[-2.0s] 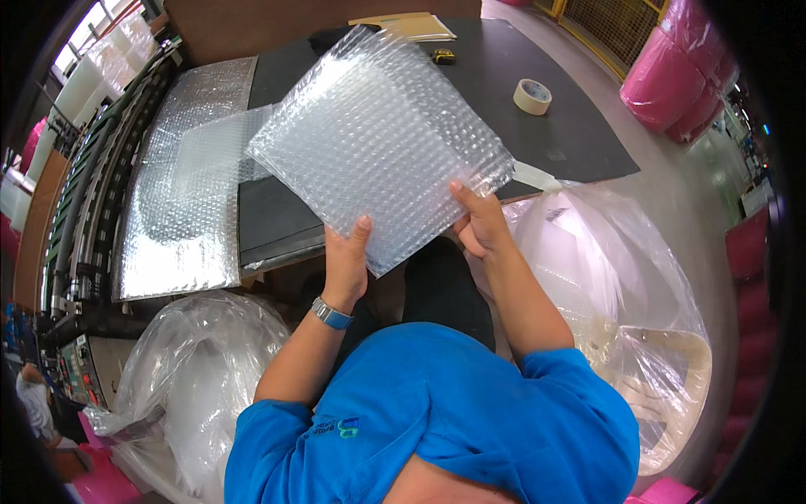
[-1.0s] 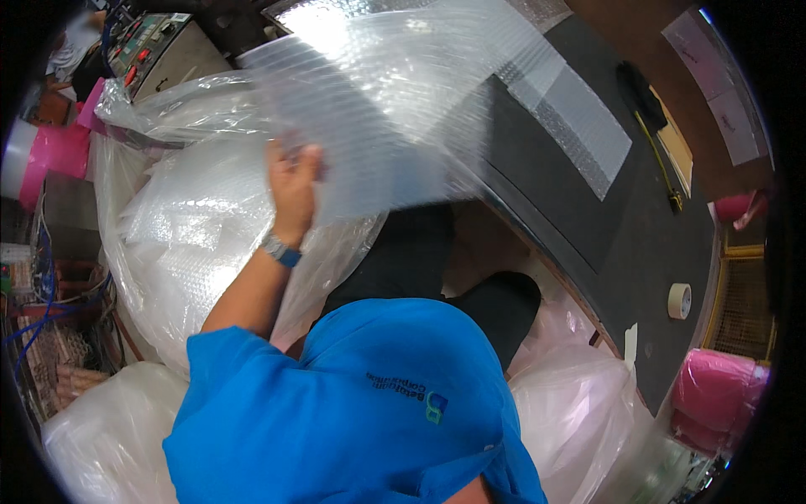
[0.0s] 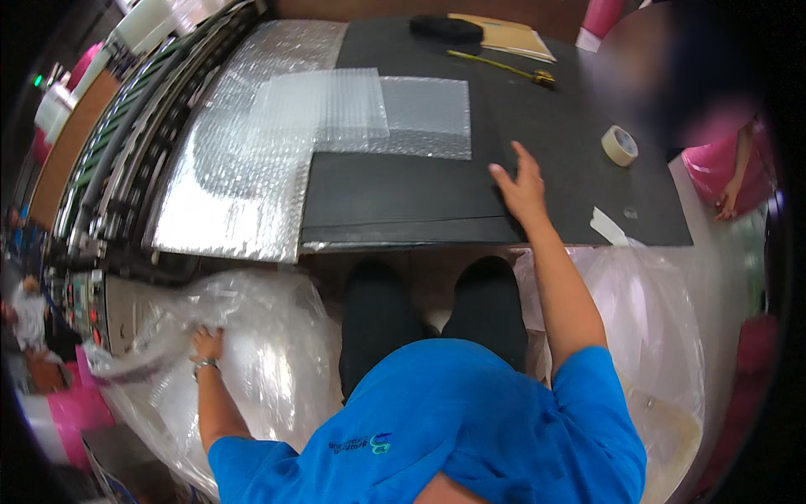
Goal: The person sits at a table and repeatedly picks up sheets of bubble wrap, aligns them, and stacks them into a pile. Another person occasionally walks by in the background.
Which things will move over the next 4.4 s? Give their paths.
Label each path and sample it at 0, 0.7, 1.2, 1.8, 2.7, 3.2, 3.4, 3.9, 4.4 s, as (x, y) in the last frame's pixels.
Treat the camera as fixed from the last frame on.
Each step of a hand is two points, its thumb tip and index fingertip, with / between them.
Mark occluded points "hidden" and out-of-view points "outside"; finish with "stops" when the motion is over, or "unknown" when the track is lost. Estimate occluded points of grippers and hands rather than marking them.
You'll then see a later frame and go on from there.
stack of bubble wrap sheets: (363, 113) (363, 113) (379, 113) (384, 136) (374, 135) (374, 137) (367, 134) (427, 147) (434, 149)
left hand: (217, 333)/(200, 326) (213, 298)/(202, 282) (242, 148)/(230, 130) (338, 176)/(319, 150) (318, 161)/(295, 143) (327, 163)/(309, 146) (327, 163)/(322, 150) (484, 242)/(487, 212) (389, 172)/(336, 101)
right hand: (496, 169)/(517, 144) (469, 160)/(487, 138) (467, 135)/(486, 118) (426, 128)/(434, 123) (424, 131)/(453, 108) (431, 133)/(446, 108) (435, 137)/(454, 113) (479, 166)/(510, 133) (527, 127)/(506, 71)

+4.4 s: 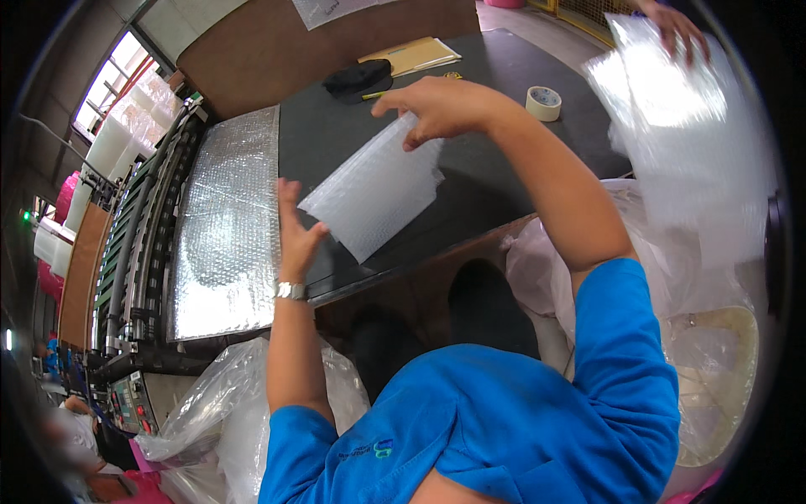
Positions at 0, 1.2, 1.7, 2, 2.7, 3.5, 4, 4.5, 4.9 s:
stack of bubble wrap sheets: (374, 189) (368, 172) (386, 164) (392, 156) (393, 165) (408, 209) (651, 245) (626, 260) hidden
left hand: (326, 226)/(275, 184) (361, 225)/(348, 210) (375, 221)/(360, 209) (378, 220)/(363, 209) (376, 222)/(363, 213) (412, 278)/(412, 263) (465, 328)/(467, 312) (388, 385)/(386, 393) (409, 374)/(402, 373)
right hand: (414, 141)/(379, 105) (373, 100)/(369, 74) (327, 94)/(342, 96) (311, 95)/(332, 99) (316, 103)/(335, 104) (469, 258)/(457, 249) (660, 288)/(647, 280) (613, 287)/(615, 297) (520, 255)/(517, 238)

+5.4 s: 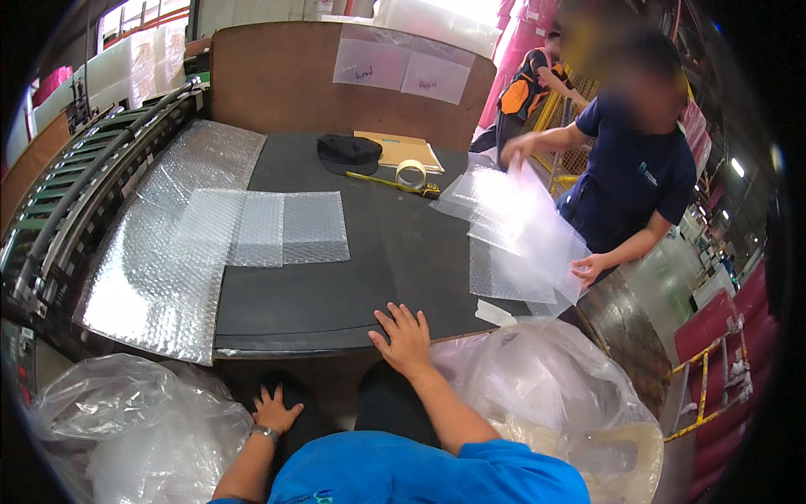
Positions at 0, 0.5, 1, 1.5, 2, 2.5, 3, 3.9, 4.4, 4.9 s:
stack of bubble wrap sheets: (267, 228) (267, 228) (267, 228) (267, 228) (267, 228) (267, 228) (267, 228) (241, 215) (233, 215) (240, 218)
left hand: (302, 408)/(278, 387) (284, 389)/(268, 375) (339, 429)/(338, 415) (324, 398)/(318, 405) (325, 399)/(317, 407) (325, 400)/(317, 408) (326, 399)/(319, 408) (332, 398)/(328, 406) stops

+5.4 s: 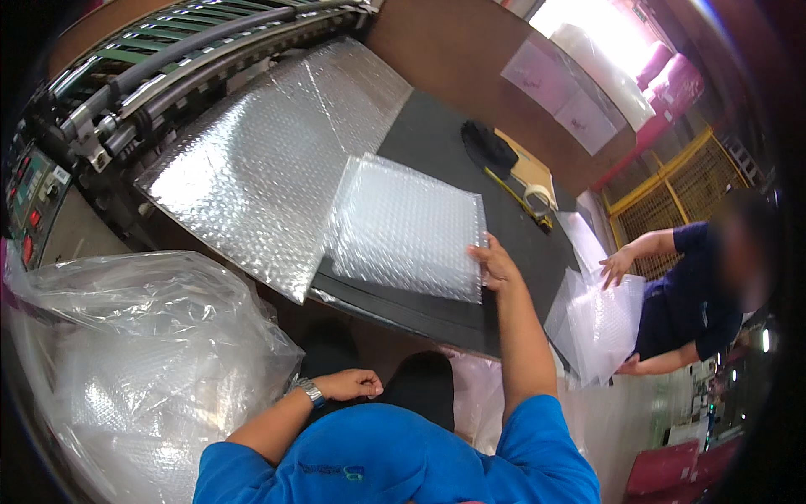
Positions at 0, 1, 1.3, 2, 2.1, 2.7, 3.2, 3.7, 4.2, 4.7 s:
stack of bubble wrap sheets: (405, 229) (545, 307) (548, 312) (546, 285) (540, 278) (526, 266) (475, 201) (489, 216) (519, 236) (558, 362)
left hand: (380, 392)/(379, 389) (431, 284)/(416, 227) (435, 278)/(423, 235) (456, 285)/(444, 246) (449, 287)/(438, 249) (438, 291)/(423, 255) (392, 209)/(400, 214) (399, 218)/(411, 226) (416, 233)/(431, 244) (438, 353)/(438, 336)
right hand: (468, 250)/(479, 233) (512, 316)/(530, 286) (516, 318)/(527, 292) (578, 279)/(616, 255) (550, 283)/(567, 262) (501, 288)/(505, 278) (512, 287)/(515, 279) (511, 287)/(511, 278) (519, 288)/(516, 277) (552, 412)/(544, 396)

